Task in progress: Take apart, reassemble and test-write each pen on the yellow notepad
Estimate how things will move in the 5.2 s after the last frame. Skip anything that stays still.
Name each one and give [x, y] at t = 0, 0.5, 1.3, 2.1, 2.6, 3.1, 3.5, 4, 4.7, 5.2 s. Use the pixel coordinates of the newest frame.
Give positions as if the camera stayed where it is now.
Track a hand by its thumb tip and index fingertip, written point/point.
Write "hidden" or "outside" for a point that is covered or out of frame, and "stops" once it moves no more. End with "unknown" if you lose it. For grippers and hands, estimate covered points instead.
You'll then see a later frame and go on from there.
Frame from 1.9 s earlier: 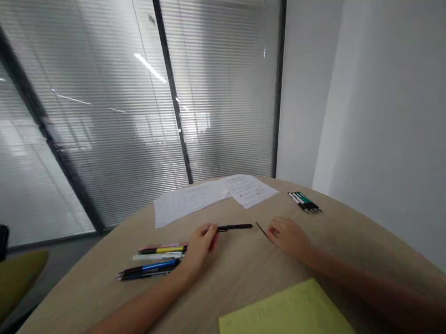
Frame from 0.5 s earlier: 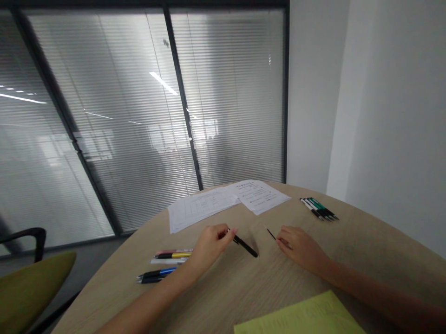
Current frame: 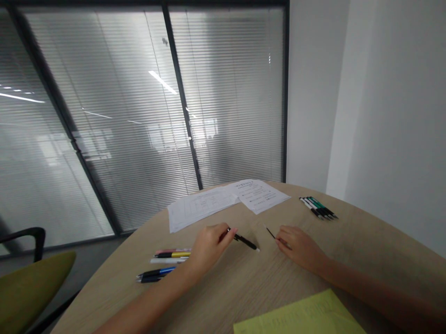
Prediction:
black pen barrel: [242, 238] [245, 238] [234, 238] [231, 239] [229, 246] [230, 241] [231, 232] [241, 239] [256, 243] [255, 254]
small white pen cam piece: [258, 250] [261, 249] [277, 263] [272, 253] [267, 248] [260, 244] [264, 242] hidden hidden hidden
left hand: [234, 230]/[227, 244] [235, 231]/[229, 247] [229, 227]/[220, 241] [228, 225]/[224, 233] [232, 227]/[227, 236] [230, 225]/[227, 232] [230, 222]/[229, 226] [245, 243]/[238, 240] [265, 282]/[252, 252] [245, 233]/[244, 248]
right hand: [279, 240]/[279, 245] [278, 241]/[278, 246] [277, 243]/[277, 248] [276, 251]/[277, 255] [269, 245]/[268, 252] [265, 241]/[260, 246] [266, 243]/[258, 243] [253, 245]/[242, 228] [251, 244]/[245, 240] [258, 261]/[252, 263]

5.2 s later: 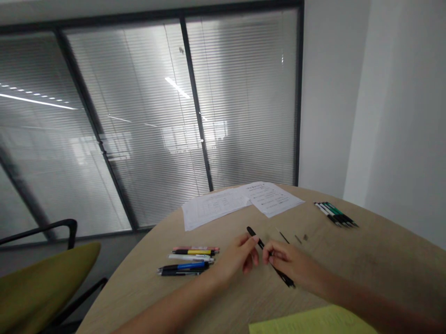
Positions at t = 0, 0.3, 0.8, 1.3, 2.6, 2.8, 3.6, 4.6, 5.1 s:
black pen barrel: [270, 256] [261, 246] [259, 250] [264, 245] [274, 227] [274, 227] [272, 248] [256, 244] [259, 242]
left hand: [259, 235]/[258, 249] [255, 232]/[253, 245] [249, 229]/[247, 239] [242, 224]/[241, 237] [243, 246]/[246, 246] [243, 247]/[248, 245] [259, 255]/[266, 239] [266, 256]/[266, 245] [266, 258]/[267, 246]
right hand: [272, 263]/[266, 265] [273, 263]/[262, 261] [269, 273]/[255, 266] [273, 263]/[266, 265] [277, 247]/[270, 241] [278, 248]/[269, 242] [271, 238]/[269, 259] [269, 279]/[253, 236] unknown

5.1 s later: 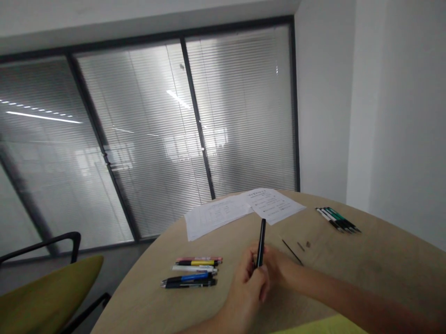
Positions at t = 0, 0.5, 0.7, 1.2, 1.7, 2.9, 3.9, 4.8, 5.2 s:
black pen barrel: [261, 250] [274, 264] [275, 270] [276, 272] [277, 270] [283, 279] [254, 248] [269, 262] [265, 259]
small white pen cam piece: hidden hidden [280, 253] [280, 253] [280, 253] [280, 253] [278, 256] [282, 244] [285, 237]
short black pen push button: hidden hidden [299, 253] [298, 258] [302, 258] [301, 279] hidden hidden hidden
left hand: [268, 267]/[269, 254] [274, 272]/[279, 275] [271, 279]/[273, 279] [265, 282]/[271, 276] [265, 280]/[271, 273] [271, 286]/[278, 280] [252, 255]/[255, 257] [261, 271]/[264, 267] [260, 268]/[263, 264]

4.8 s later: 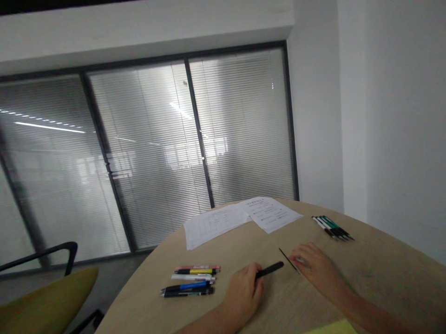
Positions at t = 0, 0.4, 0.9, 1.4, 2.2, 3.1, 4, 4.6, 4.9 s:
black pen barrel: [266, 271] [263, 267] [260, 262] [263, 265] [256, 256] [251, 256] [261, 263] [252, 250] [256, 253]
thin ink refill: [289, 261] [289, 261] [289, 261] [289, 261] [289, 261] [282, 256] [280, 260] [263, 240] [271, 244]
left hand: [259, 280]/[262, 276] [257, 276]/[261, 273] [255, 270]/[259, 271] [258, 274]/[262, 273] [253, 264]/[256, 266] [241, 262]/[246, 259] [250, 266]/[256, 264] [246, 259]/[252, 253] [249, 262]/[254, 256]
right hand: [293, 258]/[290, 262] [280, 246]/[276, 244] [279, 244]/[280, 243] [279, 251]/[278, 252] [289, 249]/[288, 255] [296, 256]/[295, 261] [287, 256]/[292, 262] [303, 246]/[299, 247] [302, 254]/[300, 255]

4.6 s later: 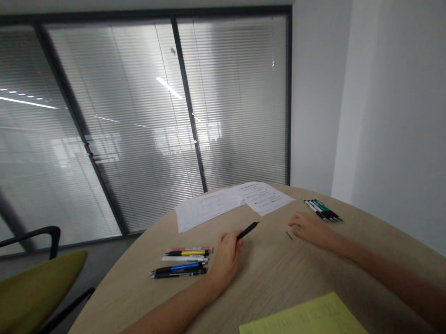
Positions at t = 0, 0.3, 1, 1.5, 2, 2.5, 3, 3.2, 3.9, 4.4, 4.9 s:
black pen barrel: [245, 232] [249, 235] [252, 241] [253, 242] [257, 244] [255, 243] [256, 242] [255, 241] [257, 242] [256, 243] [259, 245]
thin ink refill: [258, 223] [266, 227] [269, 237] [270, 237] hidden hidden hidden hidden hidden hidden hidden
small pen spring: [289, 236] [290, 234] [276, 234] [276, 235] [274, 239] [272, 238] [272, 237] [271, 234] hidden hidden hidden
metal pen tip cone: hidden hidden hidden hidden hidden hidden [287, 230] [279, 232] [276, 234] [277, 236] [276, 239]
left hand: [239, 241]/[245, 235] [241, 244]/[247, 238] [239, 248]/[247, 243] [240, 248]/[247, 243] [244, 250]/[252, 246] [244, 249]/[251, 244] [245, 248]/[251, 242] [245, 249]/[251, 243] [246, 250]/[253, 244] [246, 250]/[252, 245] [246, 254]/[254, 249]
right hand: [294, 228]/[290, 229] [292, 235]/[290, 236] [283, 231]/[284, 235] [281, 233]/[282, 237] [279, 236]/[279, 241] [292, 224]/[288, 224] [287, 232]/[283, 231] [280, 236]/[277, 233] [278, 236]/[276, 235] [280, 237]/[276, 237] [277, 241]/[274, 241]

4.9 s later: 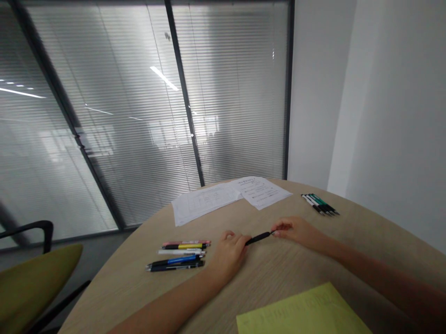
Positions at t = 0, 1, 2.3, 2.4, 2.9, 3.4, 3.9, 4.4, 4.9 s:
right hand: [274, 234]/[271, 234] [274, 230]/[267, 223] [272, 237]/[267, 229] [273, 239]/[271, 235] [272, 235]/[269, 234] [272, 235]/[270, 238] [272, 233]/[276, 247] [270, 234]/[278, 247] [272, 234]/[262, 225]

